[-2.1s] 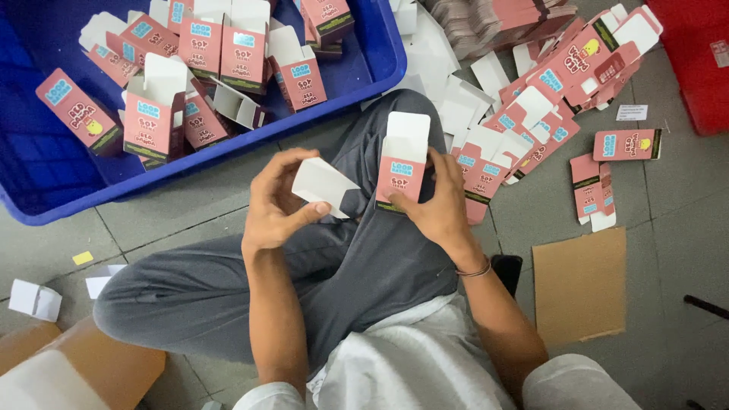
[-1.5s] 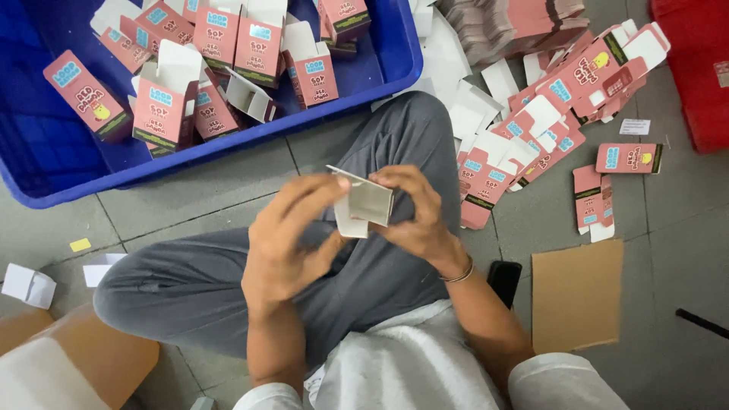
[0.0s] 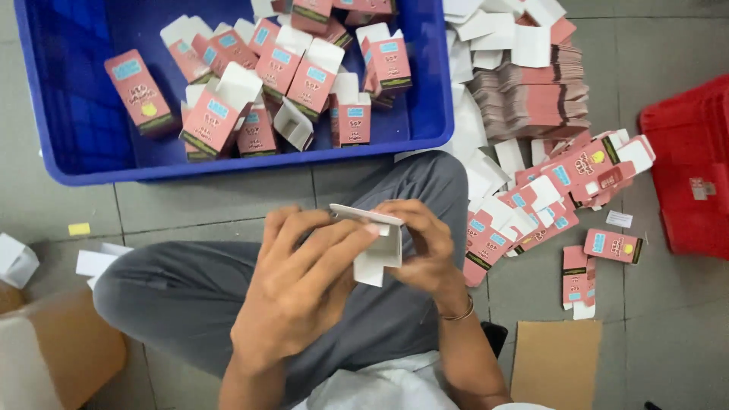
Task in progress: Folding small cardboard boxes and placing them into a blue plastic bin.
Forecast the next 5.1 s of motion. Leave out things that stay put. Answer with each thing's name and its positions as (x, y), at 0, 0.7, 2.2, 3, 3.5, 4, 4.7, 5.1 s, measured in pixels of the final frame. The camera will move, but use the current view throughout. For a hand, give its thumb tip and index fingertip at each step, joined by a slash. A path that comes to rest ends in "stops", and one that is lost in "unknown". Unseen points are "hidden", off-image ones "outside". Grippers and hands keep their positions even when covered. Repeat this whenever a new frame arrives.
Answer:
pink cardboard box: (374, 237) (384, 243) (368, 228) (299, 74) (350, 47) stops
white cardboard insert: (371, 260) (389, 265) (372, 230) hidden hidden hidden hidden hidden
pink cardboard box: (484, 241) (484, 241) (484, 241) (484, 241) (485, 229) (522, 228) (429, 232) (427, 241)
left hand: (357, 272)/(375, 234) (395, 277)/(372, 246) (313, 223)/(288, 201) (289, 92)/(251, 56) (362, 179)/(361, 153) (377, 224)/(370, 185) (407, 262)/(403, 210) (406, 270)/(403, 217)
right hand: (368, 267)/(386, 222) (372, 249)/(385, 228) (348, 263)/(368, 210) (448, 222)/(472, 204) (456, 224)/(518, 232) (491, 232)/(558, 224) (399, 260)/(486, 211) (421, 291)/(467, 199)

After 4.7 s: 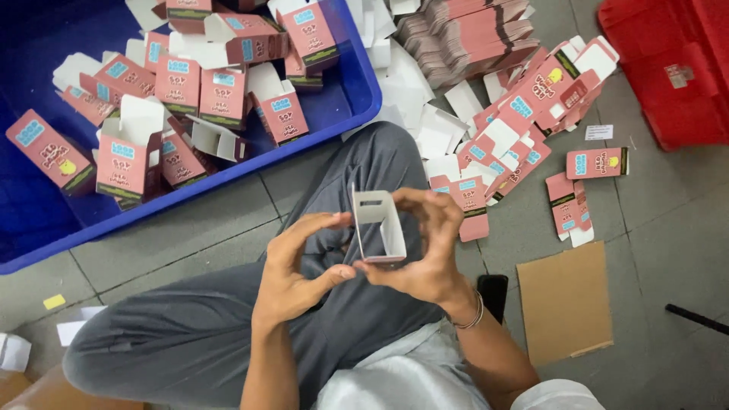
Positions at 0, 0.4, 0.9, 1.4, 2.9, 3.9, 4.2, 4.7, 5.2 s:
pink cardboard box: (379, 228) (380, 237) (404, 192) (382, 205) (317, 264) (326, 287) (329, 280) stops
left hand: (360, 270)/(343, 215) (359, 280)/(344, 224) (353, 297)/(338, 223) (371, 263)/(354, 233) (308, 278)/(264, 256) (289, 301)/(302, 266) (312, 281)/(304, 265) (286, 269)/(293, 262) (293, 264)/(299, 257)
right hand: (361, 261)/(432, 190) (388, 288)/(417, 177) (450, 198)/(401, 179) (425, 190)/(362, 191) (348, 279)/(355, 209) (336, 298)/(340, 255) (333, 290)/(336, 251) (329, 287)/(323, 250) (326, 284)/(326, 249)

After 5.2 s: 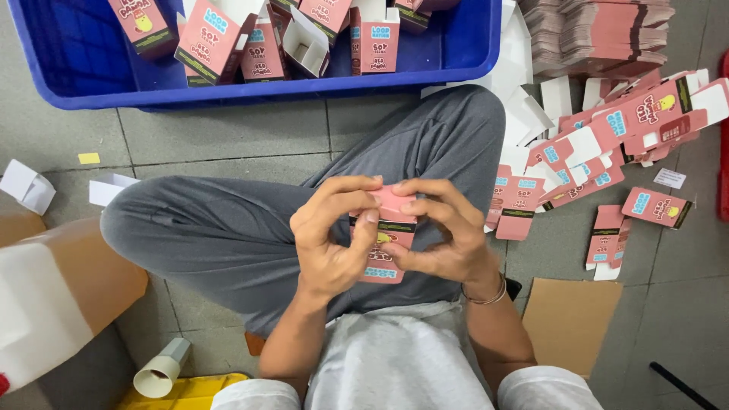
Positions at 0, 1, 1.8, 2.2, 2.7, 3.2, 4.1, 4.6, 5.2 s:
pink cardboard box: (386, 232) (413, 249) outside outside outside outside (565, 161) (636, 196) (625, 195)
pink cardboard box: (515, 197) (515, 197) (515, 197) (520, 196) (541, 199) stops
left hand: (375, 207)/(382, 203) (363, 221)/(389, 201) (375, 68)/(348, 12) (412, 158)/(409, 120) (423, 203)/(423, 174) (479, 3)/outside (512, 168)/(564, 108) (531, 84)/(543, 80) (553, 82)/(582, 66)
right hand: (385, 240)/(403, 205) (421, 214)/(429, 178) (514, 191)/(549, 188) (491, 197)/(558, 194) (505, 208)/(583, 198) (511, 204)/(592, 193) (516, 225)/(610, 155) (597, 207)/(638, 205) (585, 208)/(614, 211)

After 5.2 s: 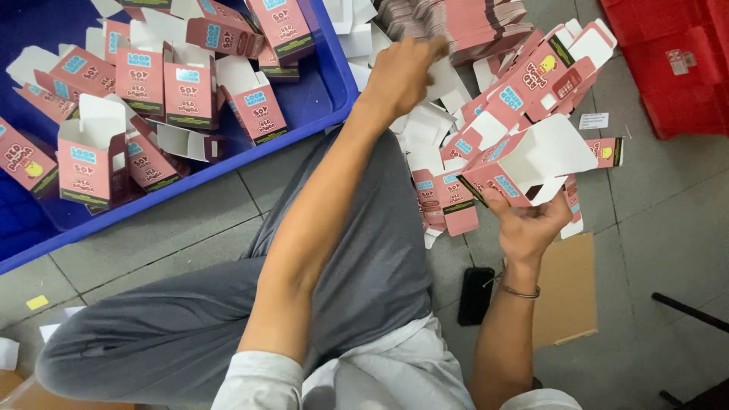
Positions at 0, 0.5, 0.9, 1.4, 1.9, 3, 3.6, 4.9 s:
pink cardboard box: (518, 171) (492, 184) (484, 182) (482, 179) (482, 178) (389, 213) (335, 240) (314, 256)
white cardboard insert: hidden (378, 207) (391, 201) (391, 195) (390, 209) (314, 249) (300, 265) (336, 248)
left hand: (421, 77)/(438, 54) (363, 206)/(365, 202) (372, 198)/(385, 174) (375, 195)/(383, 162) (382, 226)/(381, 193) (296, 266)/(299, 228) (301, 249)/(293, 262) (335, 272)/(339, 256)
right hand: (491, 193)/(518, 186) (466, 206)/(500, 182) (457, 207)/(492, 179) (454, 209)/(489, 179) (455, 208)/(489, 179) (379, 234)/(403, 201) (334, 244)/(352, 219) (318, 246)/(338, 216)

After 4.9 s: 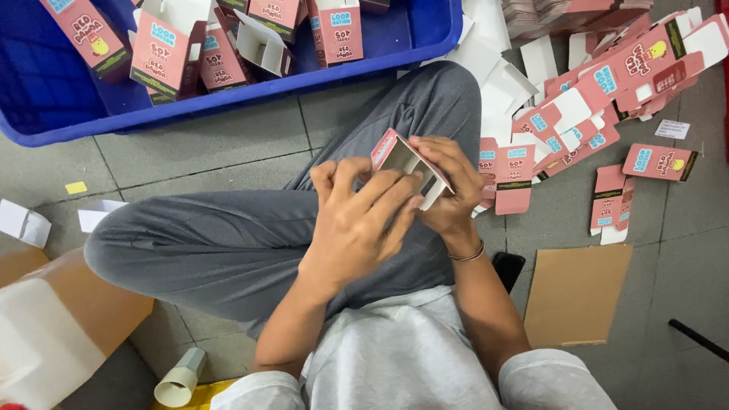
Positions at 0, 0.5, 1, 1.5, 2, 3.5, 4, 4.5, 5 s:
pink cardboard box: (410, 169) (411, 169) (399, 166) (400, 168) outside (347, 2) stops
pink cardboard box: (505, 171) (505, 171) (505, 171) (505, 171) (518, 156) (400, 150) (378, 167) (338, 175) (329, 186)
left hand: (418, 195)/(423, 181) (411, 211)/(426, 183) (407, 215)/(410, 188) (394, 189)/(383, 132) (338, 40)/(309, 2) (355, 234)/(357, 197) (336, 234)/(332, 210) (342, 250)/(313, 208) (298, 245)/(241, 192)
right hand: (389, 177)/(417, 150) (396, 175)/(419, 153) (387, 178)/(412, 152) (395, 220)/(432, 147) (484, 163)/(552, 149) (449, 151)/(396, 137) (398, 179)/(366, 164) (399, 134)/(309, 174) (366, 221)/(312, 188)

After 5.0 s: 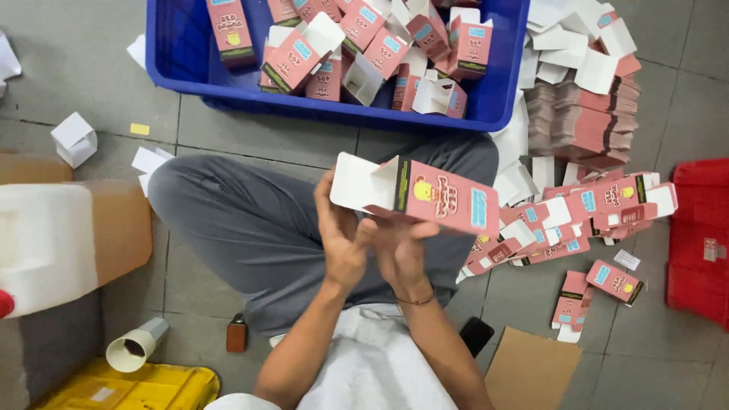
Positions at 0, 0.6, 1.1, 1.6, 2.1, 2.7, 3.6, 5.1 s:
pink cardboard box: (421, 191) (399, 229) (411, 243) (407, 234) (396, 225) (392, 216) (406, 234) (458, 201)
left hand: (383, 225)/(343, 172) (365, 229)/(362, 191) (388, 235)/(394, 213) (388, 252)/(398, 214) (386, 209)/(392, 203) (380, 199)/(391, 199) (398, 221)/(411, 197) (448, 235)/(455, 190)
right hand: (431, 232)/(390, 194) (431, 255)/(479, 184) (406, 263)/(432, 218) (402, 249)/(431, 221) (391, 244)/(416, 210) (384, 236)/(411, 204) (404, 242)/(432, 209) (490, 201)/(478, 191)

